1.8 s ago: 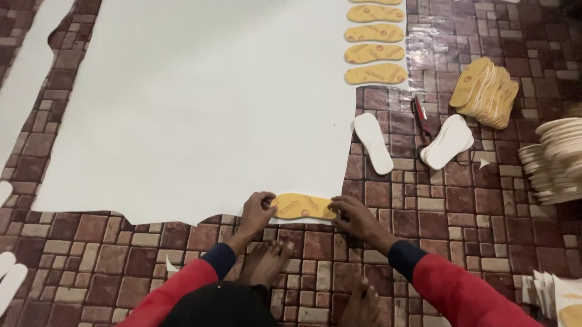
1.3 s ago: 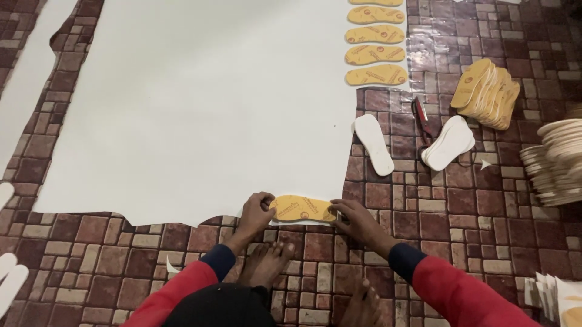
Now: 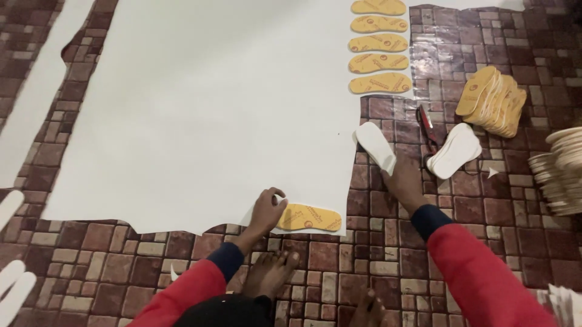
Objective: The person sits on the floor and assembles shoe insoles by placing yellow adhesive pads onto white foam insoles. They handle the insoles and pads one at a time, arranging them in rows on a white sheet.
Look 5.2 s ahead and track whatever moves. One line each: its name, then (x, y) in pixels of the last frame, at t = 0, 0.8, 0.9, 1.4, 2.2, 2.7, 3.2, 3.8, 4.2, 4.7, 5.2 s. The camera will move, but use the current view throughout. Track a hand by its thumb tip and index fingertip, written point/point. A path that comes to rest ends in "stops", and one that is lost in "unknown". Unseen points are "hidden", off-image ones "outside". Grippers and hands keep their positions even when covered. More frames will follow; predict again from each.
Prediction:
yellow and white insole: (376, 148) (323, 172) (319, 175) (311, 188) stops
yellow and white insole: hidden (381, 152) (381, 152) (381, 152) (381, 152) (381, 152) (377, 148) (338, 147) (353, 143) (310, 154) (311, 152)
left hand: (286, 202)/(283, 198) (299, 184)/(288, 174) (293, 182)/(284, 172) (284, 189)/(278, 181) (282, 192)/(280, 183) (282, 192)/(280, 184) (278, 188)/(275, 183) (284, 183)/(287, 179) (288, 177)/(289, 174) (278, 158)/(274, 151) (279, 157)/(276, 151)
right hand: (382, 171)/(397, 149) (338, 176)/(348, 155) (344, 174)/(351, 157) (342, 203)/(336, 189) (342, 205)/(339, 194) (343, 206)/(340, 193) (376, 175)/(389, 150) (346, 164)/(347, 153) (370, 155)/(366, 147) (347, 140)/(346, 132) (341, 133)/(342, 131)

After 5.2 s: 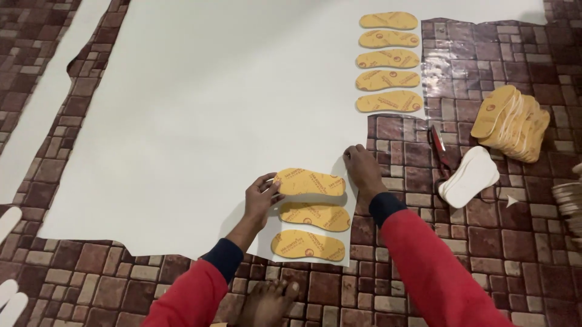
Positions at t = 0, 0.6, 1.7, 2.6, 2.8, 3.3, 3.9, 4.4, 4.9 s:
yellow and white insole: (310, 183) (319, 186) (322, 188) stops
yellow and white insole: (469, 177) (469, 177) (469, 177) (469, 177) (469, 177) (474, 169) (377, 167) (377, 161) (318, 152)
left hand: (278, 182)/(275, 175) (289, 186)/(284, 177) (291, 193)/(287, 185) (290, 192)/(287, 184) (288, 192)/(284, 186) (346, 186)/(346, 177) (381, 150)/(356, 143) (376, 151)/(354, 139) (325, 139)/(328, 135)
right hand: (345, 156)/(346, 153) (353, 199)/(352, 180) (347, 205)/(353, 186) (350, 204)/(347, 194) (354, 204)/(354, 192) (442, 185)/(478, 176) (374, 188)/(384, 161) (398, 170)/(383, 169) (371, 164)/(376, 141)

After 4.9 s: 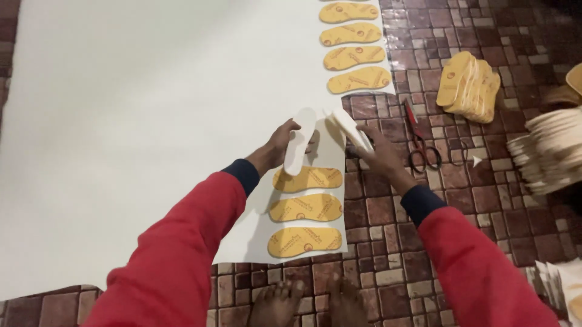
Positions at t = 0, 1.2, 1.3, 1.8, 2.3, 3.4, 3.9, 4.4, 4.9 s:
yellow and white insole: (351, 130) (345, 149) (346, 150) (320, 139) (312, 152) stops
yellow and white insole: (299, 141) (261, 138) stops
left hand: (307, 127)/(306, 121) (290, 146)/(287, 151) (294, 142)/(290, 154) (288, 147)/(280, 142) (280, 156)/(280, 146) (279, 155)/(281, 147) (279, 156)/(281, 147) (279, 155)/(281, 146) (282, 150)/(280, 142)
right hand: (356, 145)/(356, 121) (336, 149)/(344, 121) (338, 150)/(346, 124) (339, 151)/(344, 123) (342, 166)/(337, 150) (342, 164)/(338, 151) (342, 164)/(338, 150) (341, 164)/(337, 151) (342, 158)/(338, 151)

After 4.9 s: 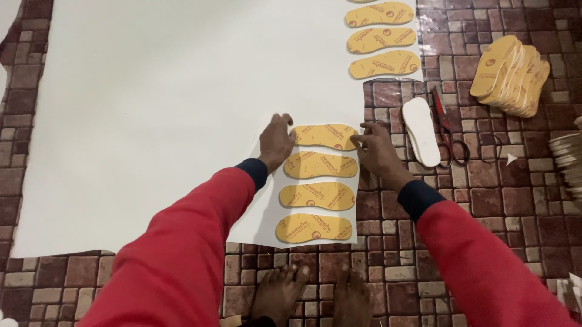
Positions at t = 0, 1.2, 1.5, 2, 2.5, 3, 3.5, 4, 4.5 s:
yellow and white insole: (270, 119) (333, 102) (328, 109) stops
left hand: (293, 133)/(291, 124) (298, 103)/(297, 94) (296, 113)/(296, 105) (298, 110)/(295, 104) (297, 110)/(295, 103) (296, 110)/(295, 104) (297, 110)/(295, 104) (297, 110)/(294, 104) (328, 126)/(327, 121)
right hand: (355, 146)/(351, 138) (359, 117)/(368, 95) (355, 122)/(358, 104) (354, 121)/(358, 110) (352, 120)/(361, 105) (354, 120)/(357, 110) (354, 119)/(357, 110) (360, 120)/(357, 113) (395, 127)/(418, 107)

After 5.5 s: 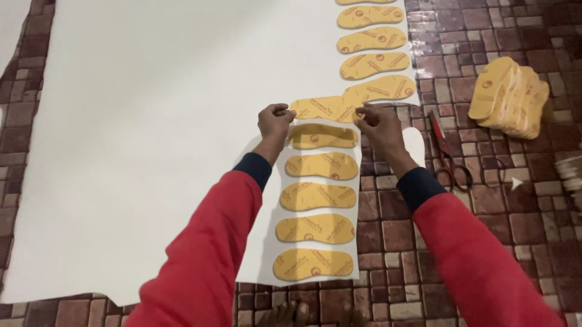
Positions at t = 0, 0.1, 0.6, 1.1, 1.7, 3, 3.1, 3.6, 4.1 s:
yellow and white insole: (326, 109) (323, 104) (314, 104) stops
left hand: (294, 114)/(286, 108) (291, 110)/(285, 104) (282, 110)/(279, 104) stops
right hand: (355, 123)/(355, 108) (352, 122)/(351, 105) (348, 116)/(342, 107) (343, 113)/(339, 105) stops

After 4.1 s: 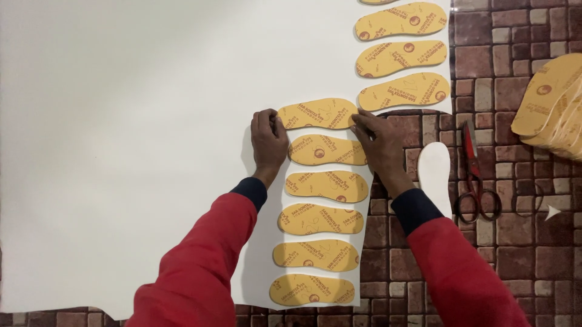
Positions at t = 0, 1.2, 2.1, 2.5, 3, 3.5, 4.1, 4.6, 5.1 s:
yellow and white insole: (435, 179) (418, 144) (319, 68) (317, 70) (315, 76) (313, 74) stops
yellow and white insole: (543, 95) (543, 95) (543, 95) (543, 95) (543, 95) (543, 95) (543, 95) (543, 95) (552, 84)
left hand: (276, 120)/(276, 114) (375, 94)/(384, 67) (276, 80)/(275, 79) (275, 82)/(271, 79) (272, 89)/(272, 83) (273, 91)/(272, 82) (271, 91)/(272, 82) (270, 86)/(268, 73) (343, 79)/(350, 82)
right hand: (351, 128)/(353, 114) (403, 100)/(408, 87) (358, 85)/(359, 60) (353, 89)/(351, 75) (351, 91)/(349, 80) (350, 85)/(349, 78) (350, 87)/(349, 79) (352, 85)/(348, 78) (534, 67)/(548, 57)

